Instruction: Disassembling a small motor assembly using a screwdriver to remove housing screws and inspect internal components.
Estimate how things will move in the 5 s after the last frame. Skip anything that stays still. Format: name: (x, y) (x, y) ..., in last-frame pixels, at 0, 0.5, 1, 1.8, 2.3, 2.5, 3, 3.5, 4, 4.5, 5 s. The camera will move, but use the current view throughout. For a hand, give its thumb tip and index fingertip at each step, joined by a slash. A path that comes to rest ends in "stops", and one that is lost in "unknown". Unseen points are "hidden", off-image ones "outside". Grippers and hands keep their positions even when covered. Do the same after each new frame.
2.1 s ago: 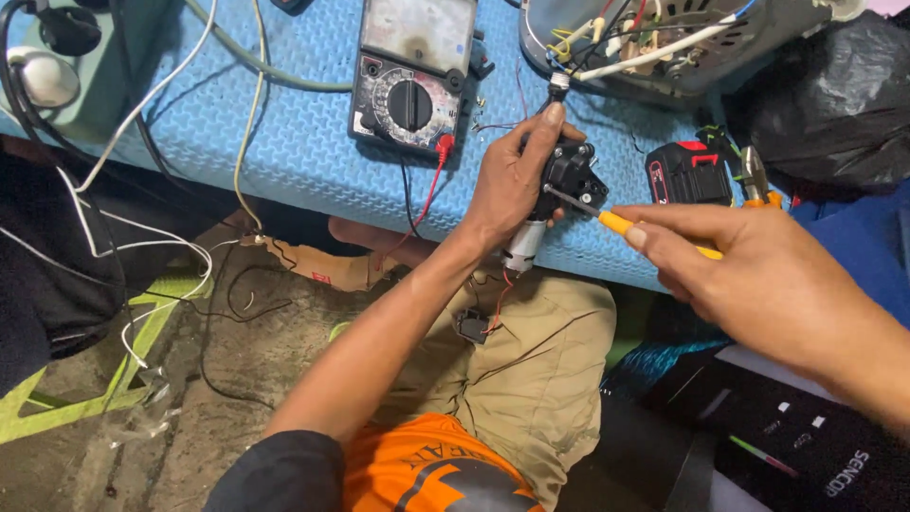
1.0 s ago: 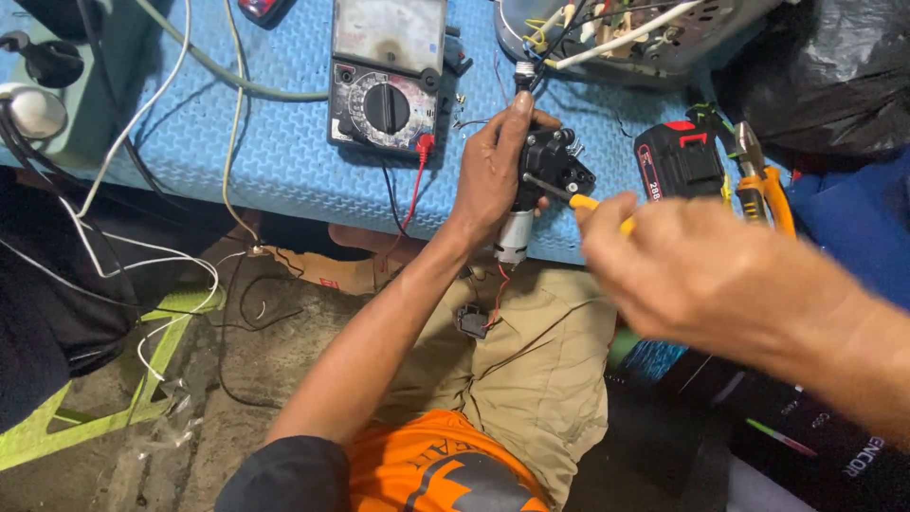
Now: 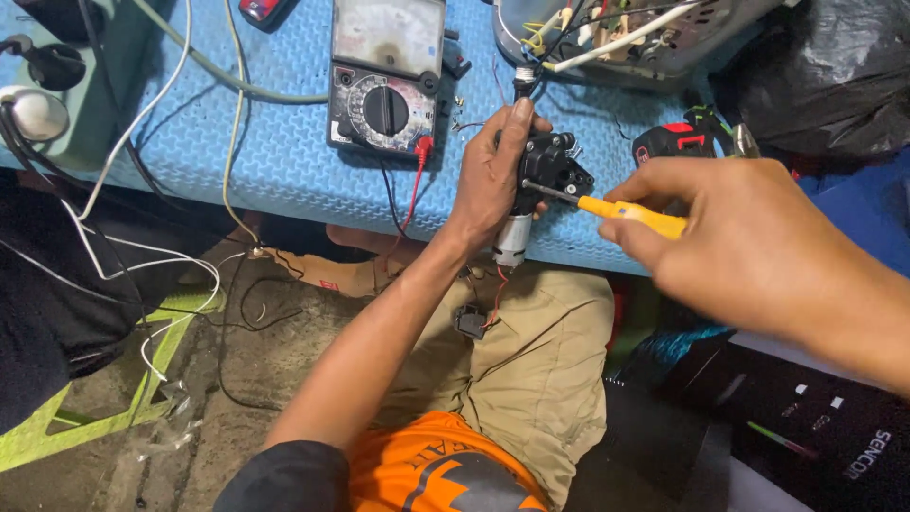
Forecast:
yellow-handled screwdriver: (620, 212) (626, 204) (624, 221) (632, 221) (630, 224) (633, 228) (654, 232) (651, 227) (648, 229) (644, 211) (629, 217)
right hand: (616, 224)/(616, 225) (621, 221)/(665, 188) (656, 243)/(655, 247) (628, 258)/(656, 236) (643, 255)/(641, 252) (652, 254)/(670, 226) (674, 262)/(669, 257) (670, 248)/(671, 243) (666, 248)/(669, 231) (633, 222)/(616, 200) (648, 224)/(613, 200)

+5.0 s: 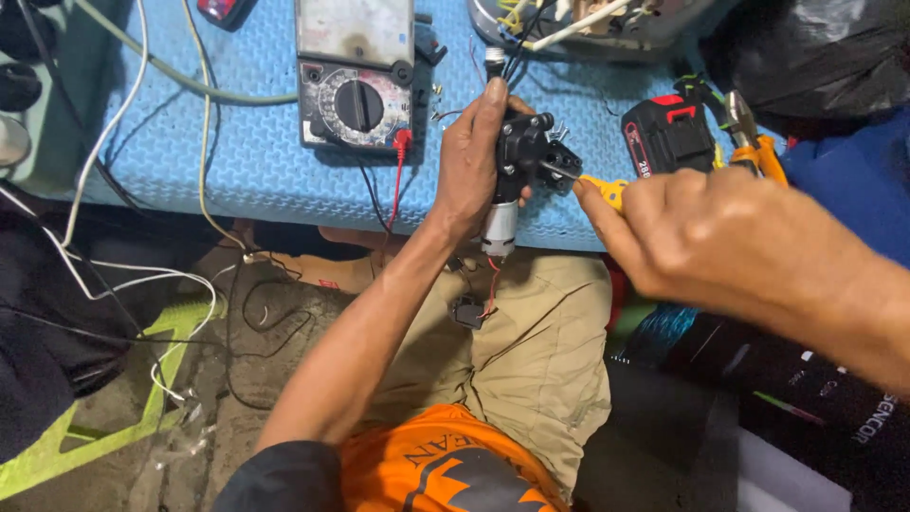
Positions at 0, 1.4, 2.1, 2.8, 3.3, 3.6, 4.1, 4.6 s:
yellow-handled screwdriver: (616, 195) (642, 194) (654, 182) (670, 195) stops
right hand: (636, 201)/(599, 179) (619, 195)/(628, 178) (691, 193)/(689, 199) (694, 214)/(679, 225) (695, 219)/(683, 225) (686, 215)/(699, 193) (698, 210)/(697, 196) (697, 215)/(698, 210)

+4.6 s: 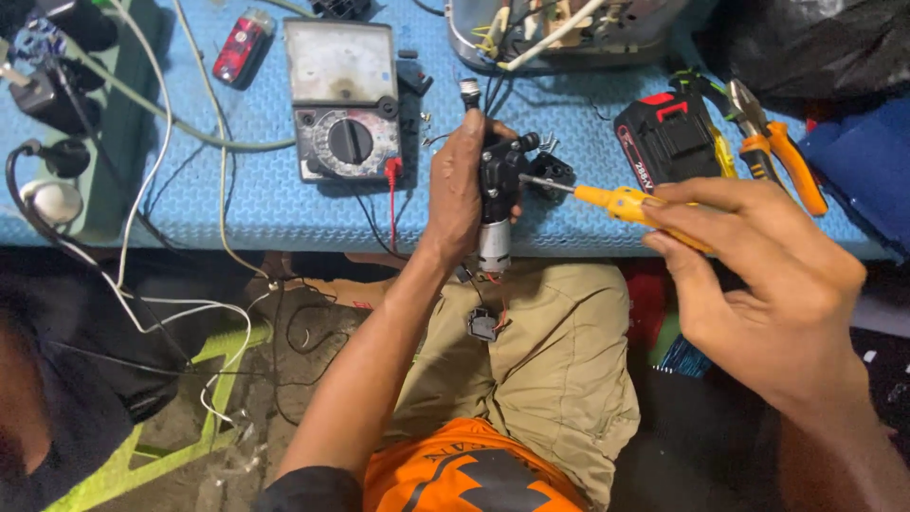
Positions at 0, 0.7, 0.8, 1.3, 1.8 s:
yellow-handled screwdriver: (627, 203) (599, 185) (602, 182) (588, 162) (578, 176)
right hand: (656, 219)/(652, 215) (631, 198)/(632, 179) (631, 194)/(634, 174) (574, 167)/(556, 167) (626, 183)/(542, 162)

